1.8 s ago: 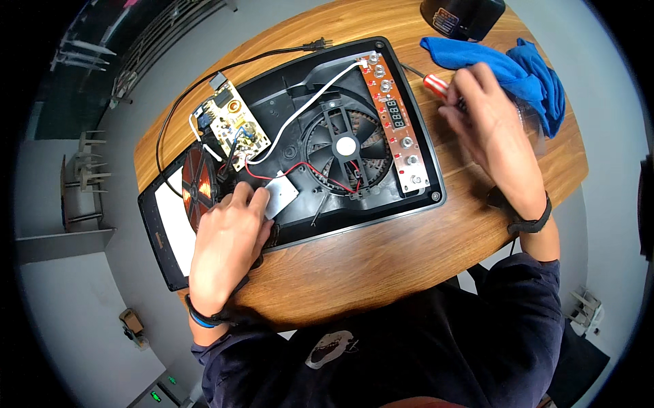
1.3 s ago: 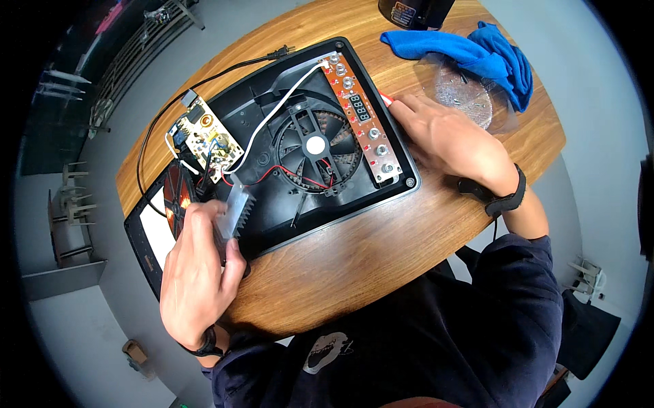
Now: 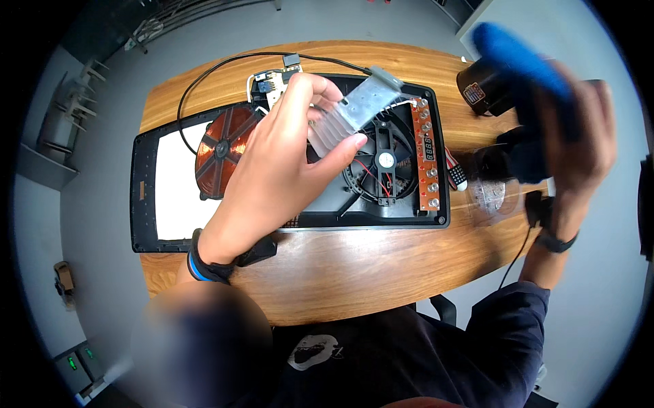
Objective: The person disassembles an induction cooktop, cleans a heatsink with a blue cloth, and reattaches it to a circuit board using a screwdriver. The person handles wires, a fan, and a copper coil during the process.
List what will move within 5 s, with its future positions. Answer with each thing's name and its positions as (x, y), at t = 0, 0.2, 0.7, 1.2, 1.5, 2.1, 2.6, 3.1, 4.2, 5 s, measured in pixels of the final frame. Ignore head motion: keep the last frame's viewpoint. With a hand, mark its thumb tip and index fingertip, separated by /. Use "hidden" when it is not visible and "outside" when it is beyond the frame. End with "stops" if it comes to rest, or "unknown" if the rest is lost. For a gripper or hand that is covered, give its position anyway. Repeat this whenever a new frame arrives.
finned aluminium heatsink: (354, 110) (343, 144) (380, 138) (365, 140) (365, 146) (354, 157) (354, 160) (347, 132) (351, 147) (359, 149)
blue cloth: (531, 87) (370, 107) (420, 93) (434, 101) (418, 122) (426, 136) (409, 128) (428, 129) (419, 146) (421, 146)
left hand: (353, 143)/(338, 102) (355, 159)/(344, 104) (369, 169)/(359, 119) (357, 150)/(355, 128) (354, 165)/(354, 138) (353, 188)/(344, 110) (344, 175)/(365, 136) (335, 162)/(321, 127) (337, 177)/(335, 152) (341, 181)/(339, 158)
right hand: (557, 84)/(564, 53) (417, 145)/(378, 110) (454, 111)/(440, 77) (455, 129)/(451, 86) (456, 142)/(439, 112) (450, 155)/(437, 131) (441, 143)/(428, 120) (437, 145)/(425, 105) (407, 151)/(411, 134) (411, 146)/(415, 130)

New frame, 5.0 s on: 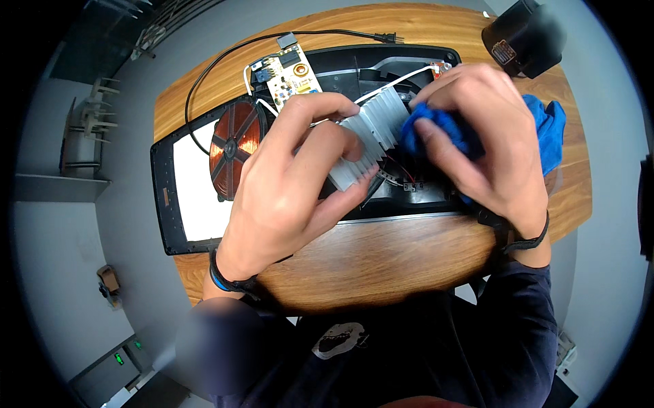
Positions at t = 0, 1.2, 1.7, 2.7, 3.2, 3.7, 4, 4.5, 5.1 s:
finned aluminium heatsink: (370, 134) (381, 128) (392, 131) (390, 129) (391, 132) (391, 132) (386, 127) (390, 130) (386, 122)
blue cloth: (441, 126) (459, 116) (461, 121) (458, 123) (451, 132) (448, 130) (449, 122) (448, 134) (441, 125)
left hand: (355, 171)/(345, 148) (363, 177)/(346, 175) (375, 201)/(386, 169) (376, 197)/(391, 167) (383, 201)/(396, 167) (380, 202)/(395, 169) (378, 195)/(394, 159) (382, 201)/(395, 167) (382, 197)/(390, 157)
right hand: (433, 123)/(435, 104) (427, 116)/(426, 82) (432, 118)/(446, 109) (428, 117)/(431, 102) (431, 128)/(432, 113) (432, 134)/(430, 113) (433, 124)/(430, 106) (433, 134)/(429, 113) (429, 131)/(426, 110)

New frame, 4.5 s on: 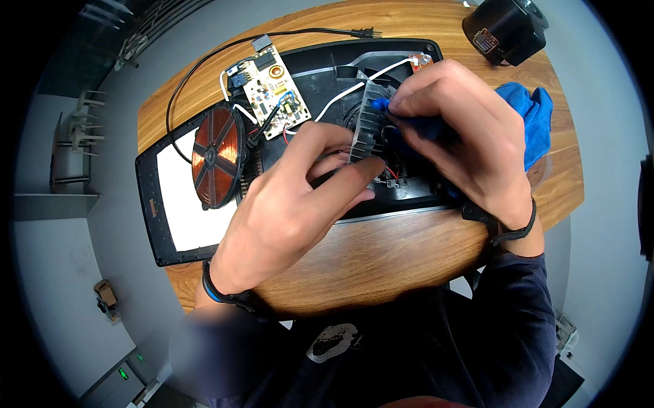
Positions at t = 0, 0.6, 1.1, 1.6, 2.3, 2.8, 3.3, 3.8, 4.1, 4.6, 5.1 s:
finned aluminium heatsink: (368, 128) (363, 119) (360, 127) (369, 129) (368, 129) (361, 120) (372, 129) (368, 129) (369, 129) (359, 118) (364, 125)
blue cloth: (429, 128) (422, 119) (438, 130) (431, 129) (426, 134) (426, 125) (427, 140) (517, 124) (516, 124) (521, 121) (514, 122)
left hand: (364, 201)/(375, 165) (364, 196)/(369, 155) (360, 193)/(339, 133) (363, 194)/(344, 142) (365, 192)/(346, 148) (357, 182)/(335, 138) (364, 192)/(351, 148) (362, 189)/(343, 145) (363, 190)/(346, 147) (356, 182)/(339, 134) (362, 191)/(347, 139)
right hand: (413, 129)/(407, 107) (409, 125)/(404, 104) (412, 126)/(408, 103) (411, 126)/(404, 103) (410, 130)/(405, 113) (414, 121)/(414, 105) (408, 136)/(406, 117) (403, 145)/(398, 126) (401, 144)/(391, 122) (407, 146)/(404, 129) (395, 155)/(390, 134)

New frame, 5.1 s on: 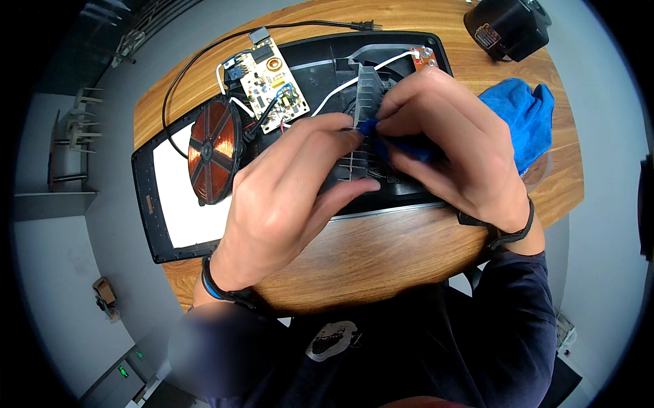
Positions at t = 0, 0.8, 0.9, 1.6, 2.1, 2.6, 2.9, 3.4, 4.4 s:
finned aluminium heatsink: (365, 118) (360, 112) (355, 107) (362, 117) (357, 111) (361, 117) (365, 119) (362, 119) (351, 106)
left hand: (362, 186)/(347, 132) (360, 181)/(344, 132) (354, 173)/(336, 123) (361, 182)/(343, 135) (360, 176)/(341, 133) (358, 179)/(344, 133) (362, 181)/(348, 130) (363, 182)/(354, 127) (354, 170)/(337, 128)
right hand: (396, 149)/(392, 127) (396, 149)/(397, 128) (400, 146)/(399, 125) (391, 157)/(392, 134) (404, 146)/(406, 125) (390, 155)/(391, 139) (394, 158)/(392, 136) (394, 162)/(390, 138) (400, 142)/(397, 119)

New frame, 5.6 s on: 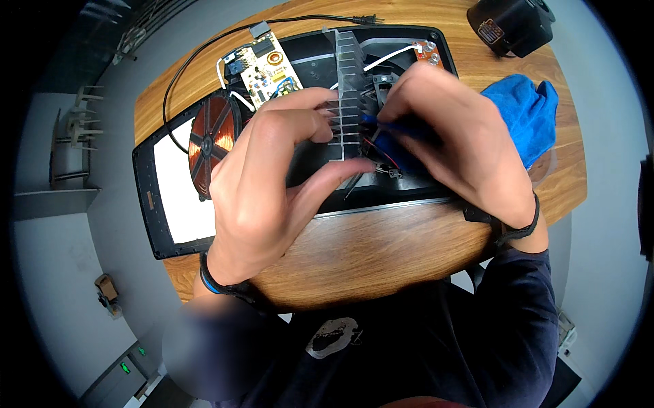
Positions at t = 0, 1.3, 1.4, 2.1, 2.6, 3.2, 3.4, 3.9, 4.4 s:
finned aluminium heatsink: (349, 96) (345, 92) (343, 91) (346, 92) (333, 86) (328, 93) (334, 113) (339, 125) (336, 112)
blue cloth: (521, 114) (519, 116) (520, 116) (515, 117) (512, 118) (515, 119) (515, 119) (518, 117) (436, 140)
left hand: (348, 162)/(314, 124) (346, 157)/(316, 119) (345, 156)/(315, 118) (348, 161)/(321, 109) (350, 167)/(344, 101) (349, 169)/(342, 98) (353, 174)/(342, 89) (345, 173)/(343, 88) (326, 133)/(301, 103)
right hand: (406, 140)/(397, 117) (395, 144)/(391, 124) (395, 143)/(392, 123) (388, 153)/(382, 135) (380, 166)/(373, 144) (381, 158)/(374, 130) (380, 155)/(351, 122) (388, 164)/(352, 134) (412, 99)/(391, 56)

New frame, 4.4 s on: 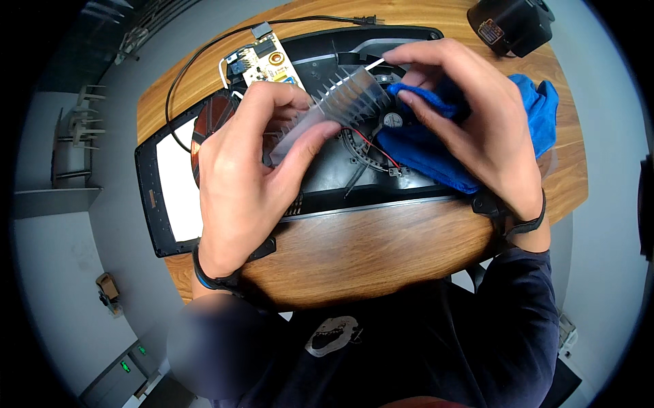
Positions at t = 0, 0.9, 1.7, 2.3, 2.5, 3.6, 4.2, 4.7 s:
finned aluminium heatsink: (335, 110) (351, 116) (348, 108) (359, 112) (363, 115) (358, 108) (367, 121) (365, 121)
blue cloth: (434, 138) (436, 115) (426, 142) (428, 112) (431, 113) (447, 112) (448, 114) (441, 116)
left hand: (326, 132)/(301, 102) (337, 141)/(337, 104) (324, 131)/(327, 104) (340, 153)/(347, 126) (351, 168)/(359, 130) (362, 185)/(356, 123) (367, 197)/(365, 138) (367, 194)/(365, 136)
right hand: (410, 97)/(388, 55) (406, 92)/(400, 71) (406, 107)/(412, 92) (398, 101)/(406, 88) (402, 102)/(410, 89) (412, 97)/(430, 92) (411, 98)/(426, 94) (402, 104)/(414, 97)

